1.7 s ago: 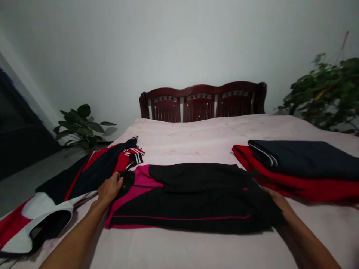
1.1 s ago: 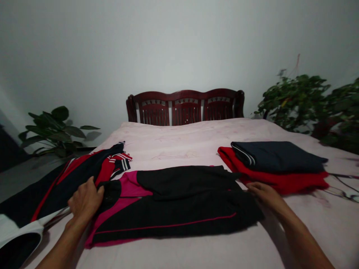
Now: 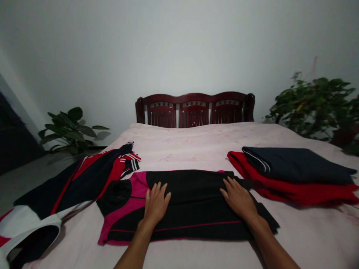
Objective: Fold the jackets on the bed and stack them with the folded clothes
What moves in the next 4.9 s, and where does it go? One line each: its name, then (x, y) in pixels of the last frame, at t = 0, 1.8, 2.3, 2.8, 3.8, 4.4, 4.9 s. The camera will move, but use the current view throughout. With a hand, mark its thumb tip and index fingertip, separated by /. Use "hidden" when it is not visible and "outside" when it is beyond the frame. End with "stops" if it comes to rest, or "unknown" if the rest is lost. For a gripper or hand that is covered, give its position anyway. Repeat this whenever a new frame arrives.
black and magenta jacket: (188, 206) (184, 206) (187, 206) (172, 206) (162, 210) (161, 207) (161, 207)
left hand: (168, 193)/(166, 184) (168, 193)/(166, 185) (168, 193)/(166, 185) (195, 187)/(195, 175) (155, 187)/(157, 181) (154, 178)/(155, 170) (173, 181)/(176, 175)
right hand: (222, 189)/(224, 180) (243, 187)/(248, 185) (243, 186)/(241, 196) (216, 163)/(213, 162) (176, 216)/(174, 196) (189, 200)/(185, 185) (170, 239)/(164, 207)

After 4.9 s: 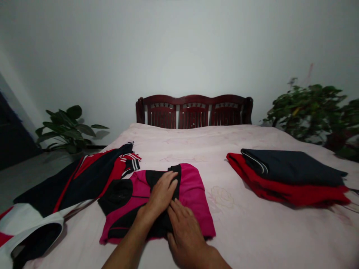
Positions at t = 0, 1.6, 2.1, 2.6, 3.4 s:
black and magenta jacket: (163, 205) (164, 206) (209, 214) (170, 209) (173, 213)
left hand: (175, 181)/(178, 174) (187, 184)/(184, 177) (224, 191)/(223, 186) unknown
right hand: (172, 237)/(166, 206) (196, 187)/(191, 188) unknown

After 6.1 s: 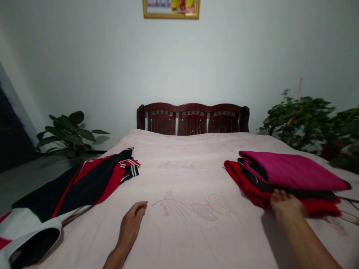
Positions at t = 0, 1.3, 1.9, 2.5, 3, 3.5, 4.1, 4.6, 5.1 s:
red, navy and white track jacket: (66, 193) (66, 193) (66, 193) (66, 193) (66, 194) (98, 187) (133, 232) (136, 229) (191, 211)
left hand: (143, 208)/(146, 203) (146, 211)/(151, 208) (146, 212)/(152, 209) (126, 203)/(130, 192) (74, 205)/(74, 196) (115, 190)/(121, 180) (93, 213)/(85, 205) unknown
right hand: (289, 191)/(280, 184) (204, 209)/(200, 208) (204, 209)/(200, 208) (203, 208)/(200, 207) (204, 208)/(200, 207) (204, 208)/(200, 207) (177, 198)/(178, 193) (151, 199)/(149, 199) (221, 210)/(222, 206)

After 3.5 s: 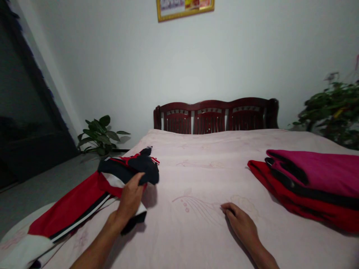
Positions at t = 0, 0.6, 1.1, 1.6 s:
red, navy and white track jacket: (129, 179) (158, 223) (162, 220) (214, 211)
left hand: (141, 183)/(145, 175) (124, 202)/(117, 195) unknown
right hand: (226, 209)/(222, 208) (197, 196)/(198, 191) (172, 195)/(171, 195) (247, 213)/(248, 209)

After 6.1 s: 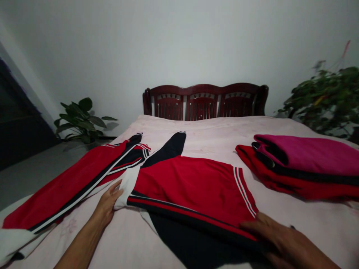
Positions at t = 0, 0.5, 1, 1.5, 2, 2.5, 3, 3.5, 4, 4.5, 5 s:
red, navy and white track jacket: (191, 203) (190, 203) (201, 194) (196, 190) (195, 192) (193, 194) stops
left hand: (126, 189)/(122, 180) (134, 198)/(136, 182) (142, 180)/(143, 180) (137, 178)/(138, 175) (136, 179)/(135, 181) (130, 190)/(130, 189) (149, 182)/(155, 177) (144, 207)/(152, 206) (129, 182)/(131, 181) (127, 180)/(128, 180) (124, 190)/(129, 189)

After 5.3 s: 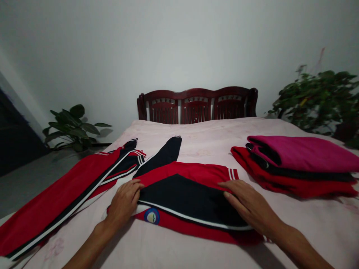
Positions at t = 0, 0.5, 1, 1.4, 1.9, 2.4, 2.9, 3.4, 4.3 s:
left hand: (139, 192)/(144, 189) (156, 208)/(161, 193) (146, 194)/(145, 192) (132, 211)/(132, 209) (140, 187)/(137, 187) (173, 165)/(178, 159) (170, 171)/(174, 172) (157, 159)/(152, 161) (158, 183)/(162, 182)
right hand: (225, 196)/(217, 189) (217, 207)/(213, 191) (218, 205)/(215, 192) (218, 207)/(213, 194) (219, 200)/(215, 195) (211, 170)/(209, 165) (217, 180)/(211, 182) unknown

